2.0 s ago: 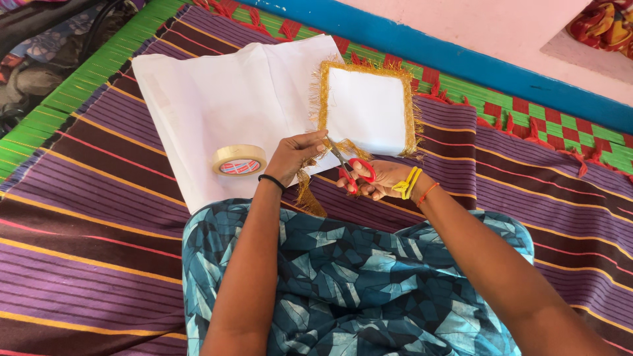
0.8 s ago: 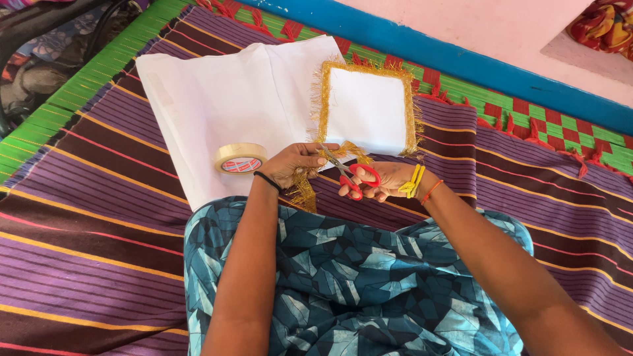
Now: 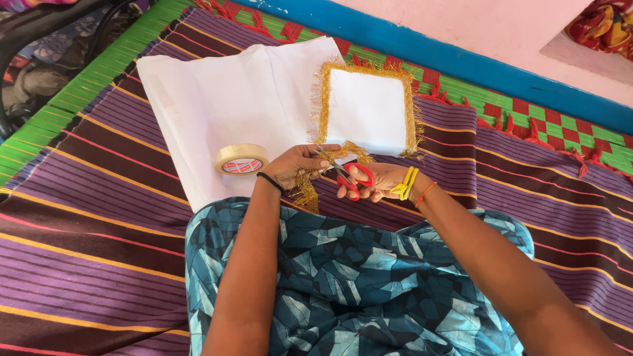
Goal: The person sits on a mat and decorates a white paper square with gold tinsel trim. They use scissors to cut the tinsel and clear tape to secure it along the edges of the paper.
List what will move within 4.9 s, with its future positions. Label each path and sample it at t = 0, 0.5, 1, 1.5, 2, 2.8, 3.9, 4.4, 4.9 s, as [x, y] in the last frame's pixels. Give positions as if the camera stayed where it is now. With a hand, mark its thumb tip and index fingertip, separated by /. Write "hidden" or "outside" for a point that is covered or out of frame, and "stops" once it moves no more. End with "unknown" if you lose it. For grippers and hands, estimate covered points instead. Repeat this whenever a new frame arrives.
red-handled scissors: [346, 173] [344, 176] [347, 180] [351, 210] stops
short gold tinsel strip: [307, 190] [307, 190] [306, 190] [303, 187] [310, 187] [335, 194] [362, 146] [358, 147] [356, 146]
curled length of gold tinsel: [354, 151] [353, 154] [350, 152] [347, 157] [364, 170] [488, 139] stops
left hand: [325, 164]/[338, 149] [328, 168]/[340, 151] [322, 170]/[332, 147] [324, 172]/[330, 146] [327, 173]/[335, 151] [347, 181]/[326, 128] [311, 147]/[311, 143] [307, 141]/[302, 137] [306, 140]/[302, 136]
right hand: [353, 166]/[344, 194] [351, 170]/[344, 197] [348, 188]/[345, 198] [365, 191]/[363, 189] [382, 164]/[377, 154] [339, 174]/[330, 178] [404, 141]/[404, 138] [403, 152]/[404, 148] [403, 155]/[404, 148]

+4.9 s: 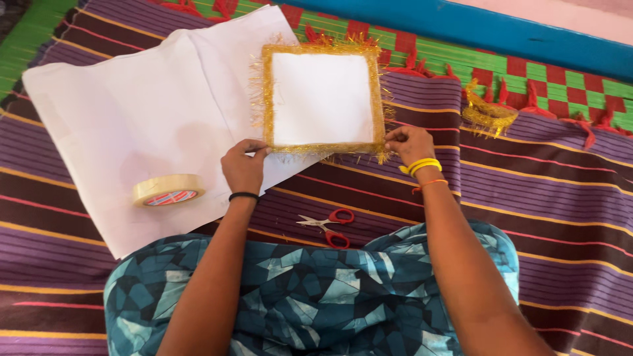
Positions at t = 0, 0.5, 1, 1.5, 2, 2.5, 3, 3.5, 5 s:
roll of clear tape: [168, 191] [168, 191] [168, 191] [168, 191] [168, 191] [168, 191] [168, 191] [156, 186] [145, 193]
short gold tinsel strip: [326, 149] [326, 151] [326, 152] [327, 150] [328, 181] [319, 186] stops
left hand: [268, 148]/[262, 144] [268, 149]/[263, 146] [266, 149]/[262, 144] [270, 148]/[263, 143] [268, 171]/[266, 166] [258, 170]/[257, 161] [100, 145]/[115, 156] [119, 175]/[99, 161] [134, 211]/[103, 197]
right hand: [387, 147]/[388, 139] [385, 147]/[389, 139] [385, 149]/[390, 141] [386, 148]/[391, 144] [383, 174]/[383, 171] [375, 157]/[386, 158] [238, 185]/[237, 163] [176, 186]/[167, 161] [136, 193]/[132, 170]

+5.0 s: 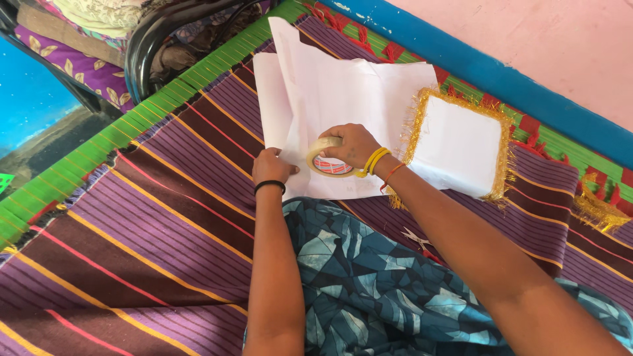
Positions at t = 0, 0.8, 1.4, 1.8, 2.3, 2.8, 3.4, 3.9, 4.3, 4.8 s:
red-handled scissors: [423, 245] [423, 245] [423, 245] [423, 245] [423, 245] [423, 245] [423, 245] [428, 241] [425, 211] [395, 187]
roll of clear tape: [331, 158] [375, 138] [407, 157] [403, 164] [387, 160] [381, 159] [379, 166] [377, 162] stops
large white paper sheet: [331, 114] [333, 128] [339, 122] stops
left hand: [297, 171]/[279, 154] [280, 145]/[261, 127] [379, 151]/[375, 149] [371, 150]/[377, 152] [368, 150]/[364, 153] [361, 149]/[358, 150] [363, 154]/[363, 155] [364, 152]/[364, 153] [359, 154]/[359, 157] [358, 155]/[359, 158]
right hand: [324, 156]/[323, 141] [388, 141]/[379, 122] [419, 163]/[415, 142] [419, 168]/[415, 149] [401, 163]/[398, 147] [393, 165]/[390, 150] [412, 182]/[413, 176] [438, 259]/[445, 244] [429, 225]/[427, 221] [398, 189]/[384, 202]

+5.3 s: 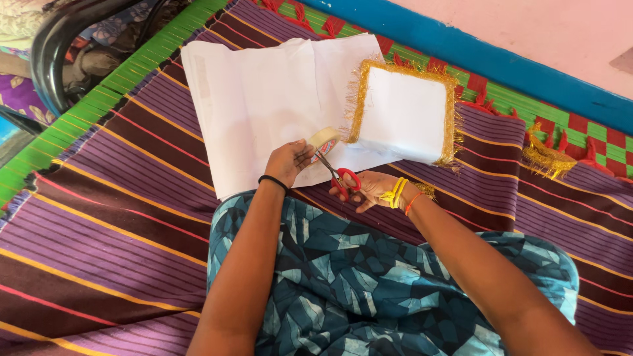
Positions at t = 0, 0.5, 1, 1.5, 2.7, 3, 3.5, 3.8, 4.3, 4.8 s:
red-handled scissors: [337, 175] [336, 169] [332, 164] [342, 167] [356, 208] stops
roll of clear tape: [322, 142] [322, 141] [320, 142] [328, 148] [335, 148] [333, 151] [329, 155] [331, 154] [337, 158] [349, 181]
left hand: [302, 140]/[306, 144] [301, 141]/[306, 145] [300, 143]/[306, 146] [302, 145]/[307, 147] [331, 159]/[325, 146] [333, 160]/[327, 148] [334, 163]/[328, 149] [333, 162]/[328, 148] [335, 156]/[332, 144] [343, 165]/[344, 155]
right hand: [344, 176]/[335, 194] [346, 171]/[333, 187] [335, 161]/[334, 182] [347, 172]/[338, 182] [376, 220]/[368, 203] [345, 156]/[342, 149] [334, 151]/[330, 148] [336, 151]/[335, 150] [347, 147]/[346, 142] [359, 154]/[357, 153]

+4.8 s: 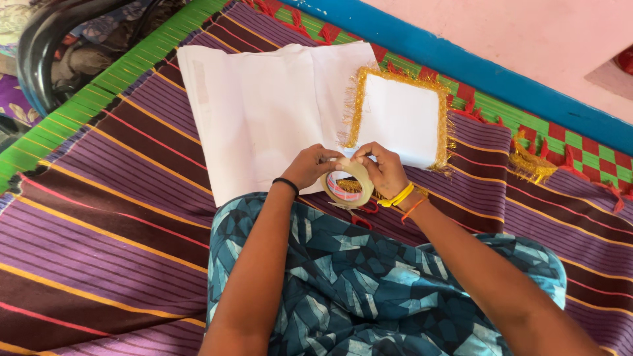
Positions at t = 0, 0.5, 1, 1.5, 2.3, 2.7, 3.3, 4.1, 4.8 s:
roll of clear tape: [348, 184] [367, 193] [368, 193] [366, 191] [367, 192] [365, 184] [362, 182] [358, 182] [352, 177]
left hand: [342, 168]/[342, 158] [321, 162]/[322, 150] [313, 163]/[315, 160] [315, 162]/[308, 157] [302, 155]/[304, 144] [307, 140]/[304, 133] [315, 136]/[307, 121] [299, 127]/[295, 121] [302, 129]/[302, 125]
right hand: [359, 157]/[357, 156] [387, 172]/[385, 172] [383, 172]/[383, 170] [379, 168]/[378, 168] [377, 172]/[378, 171] [383, 167]/[381, 166] [378, 163]/[377, 163] [374, 163]/[372, 164] [368, 158]/[367, 159]

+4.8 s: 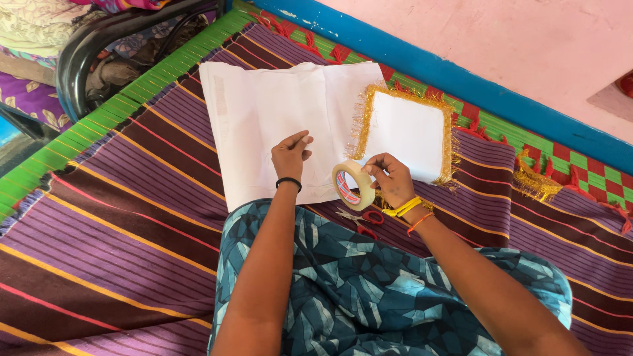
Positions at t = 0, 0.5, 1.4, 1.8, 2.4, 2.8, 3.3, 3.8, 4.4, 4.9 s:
red-handled scissors: [361, 220] [361, 220] [361, 220] [361, 220] [359, 216] [364, 222] [378, 184] [342, 143] [356, 154] [359, 161]
roll of clear tape: [353, 185] [336, 164] [317, 162] [320, 162] [323, 170] [321, 184] [316, 165] [312, 164] [312, 170] [306, 170]
left hand: [306, 138]/[306, 134] [291, 136]/[288, 135] [325, 148]/[321, 137] [318, 142]/[317, 145] [312, 142]/[313, 145] [314, 156]/[313, 159] [312, 142]/[310, 147] stops
right hand: [369, 167]/[368, 167] [346, 144]/[345, 142] [328, 139]/[328, 139] [324, 140]/[327, 135] [364, 233]/[367, 214] [365, 234]/[372, 220] [384, 186]/[380, 192] [339, 164]/[341, 156] [358, 174]/[352, 150] [356, 187]/[356, 159]

